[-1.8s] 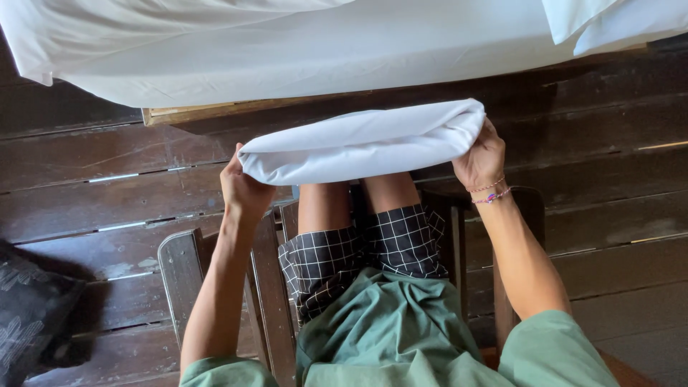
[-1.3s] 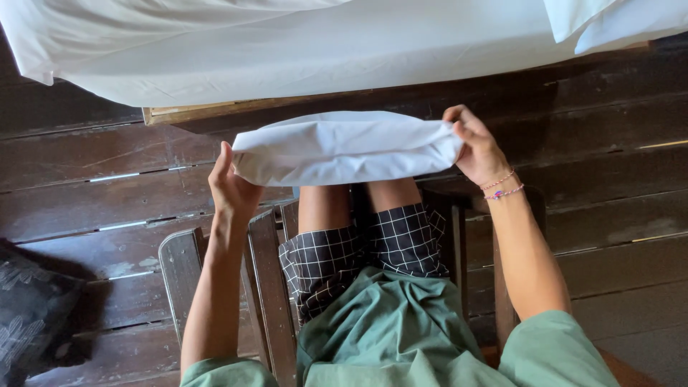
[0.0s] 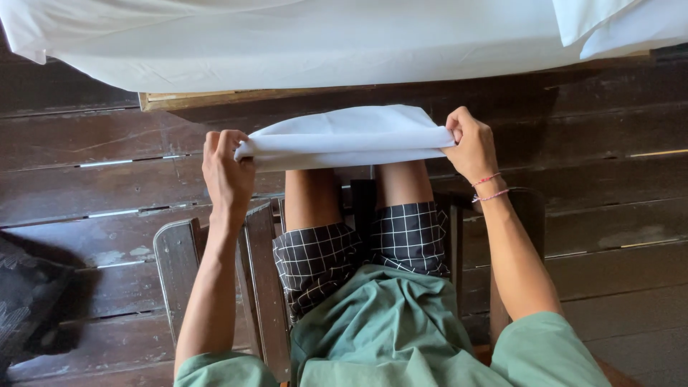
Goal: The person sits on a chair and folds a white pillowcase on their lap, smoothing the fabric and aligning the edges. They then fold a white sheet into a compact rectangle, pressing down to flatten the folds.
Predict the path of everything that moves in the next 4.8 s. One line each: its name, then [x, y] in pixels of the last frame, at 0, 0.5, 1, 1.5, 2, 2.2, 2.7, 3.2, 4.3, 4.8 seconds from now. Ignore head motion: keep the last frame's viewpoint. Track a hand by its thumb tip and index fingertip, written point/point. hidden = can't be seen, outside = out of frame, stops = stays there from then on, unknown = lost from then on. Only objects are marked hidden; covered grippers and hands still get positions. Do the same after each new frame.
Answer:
white pillowcase: [347, 140] [348, 141] [350, 139] [356, 141] [347, 141] [347, 140] [347, 141] [346, 140] [361, 129] [350, 146]
left hand: [243, 160]/[243, 141] [245, 157]/[243, 148] [238, 158]/[243, 154] [291, 175]/[274, 151] [321, 176]/[322, 148] [317, 173]/[323, 162] [316, 175]/[312, 163] [267, 178]/[271, 153] [271, 134]/[283, 129] [234, 133]/[253, 135]
right hand: [442, 141]/[451, 133] [445, 146]/[444, 134] [451, 138]/[454, 145] [436, 158]/[432, 135] [393, 165]/[386, 137] [395, 160]/[386, 150] [386, 163]/[382, 154] [415, 153]/[409, 140] [453, 113]/[459, 109] [450, 113]/[442, 123]

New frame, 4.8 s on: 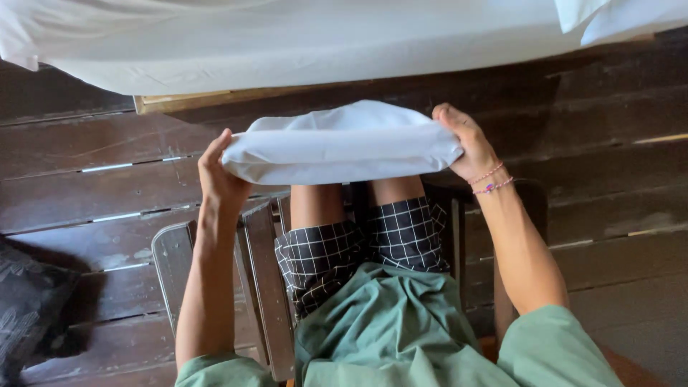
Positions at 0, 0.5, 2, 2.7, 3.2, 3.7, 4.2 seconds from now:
white pillowcase: [343, 146] [344, 140] [349, 149] [339, 151] [343, 148] [349, 155] [359, 157]
left hand: [227, 138]/[246, 139] [229, 129]/[256, 129] [260, 152]/[240, 139] [235, 126]/[209, 131] [246, 135]/[219, 116] [285, 193]/[290, 159] [280, 211]/[299, 164]
right hand: [442, 109]/[434, 120] [458, 99]/[456, 104] [313, 206]/[305, 162] [275, 173]/[242, 161] [269, 198]/[260, 177] [397, 185]/[394, 156] [431, 185]/[419, 155]

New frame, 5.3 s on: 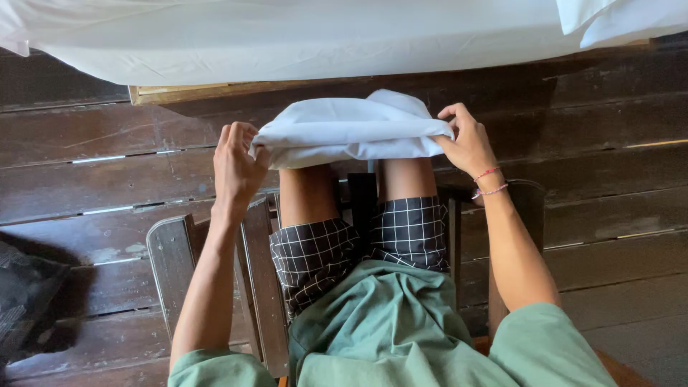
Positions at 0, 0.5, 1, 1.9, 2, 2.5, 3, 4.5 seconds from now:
white pillowcase: [353, 132] [345, 132] [351, 140] [349, 129] [349, 130] [344, 133] [338, 128] [357, 133]
left hand: [260, 151]/[257, 135] [251, 138]/[243, 115] [260, 145]/[248, 114] [258, 145]/[221, 100] [259, 147]/[234, 102] [242, 162]/[245, 121] [253, 125]/[255, 125] [250, 155]/[260, 129]
right hand: [437, 135]/[443, 115] [443, 135]/[457, 94] [475, 116]/[471, 93] [440, 128]/[456, 100] [440, 125]/[445, 109] [439, 133]/[444, 122] [428, 116]/[429, 117] [453, 120]/[462, 106]

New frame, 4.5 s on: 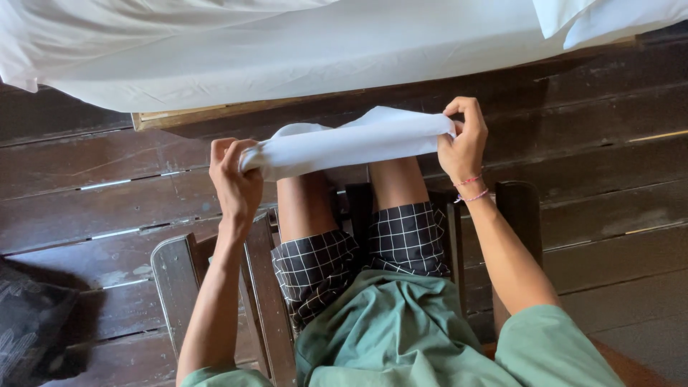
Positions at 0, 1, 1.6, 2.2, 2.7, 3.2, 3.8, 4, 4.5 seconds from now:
white pillowcase: [349, 143] [347, 156] [346, 154] [357, 157] [356, 151] [356, 150] [355, 149] [357, 146] [366, 145]
left hand: [246, 171]/[254, 144] [276, 188]/[282, 162] [270, 190]/[256, 161] [278, 198]/[273, 151] [274, 152]/[269, 146] [259, 145]/[255, 138] [238, 137]/[240, 121] [270, 136]/[248, 117] [306, 176]/[302, 151]
right hand: [444, 125]/[451, 111] [427, 181]/[404, 155] [420, 179]/[412, 159] [453, 150]/[441, 133] [357, 191]/[349, 156] [301, 193]/[277, 175] [295, 194]/[271, 185] [309, 184]/[297, 148] [445, 164]/[438, 141]

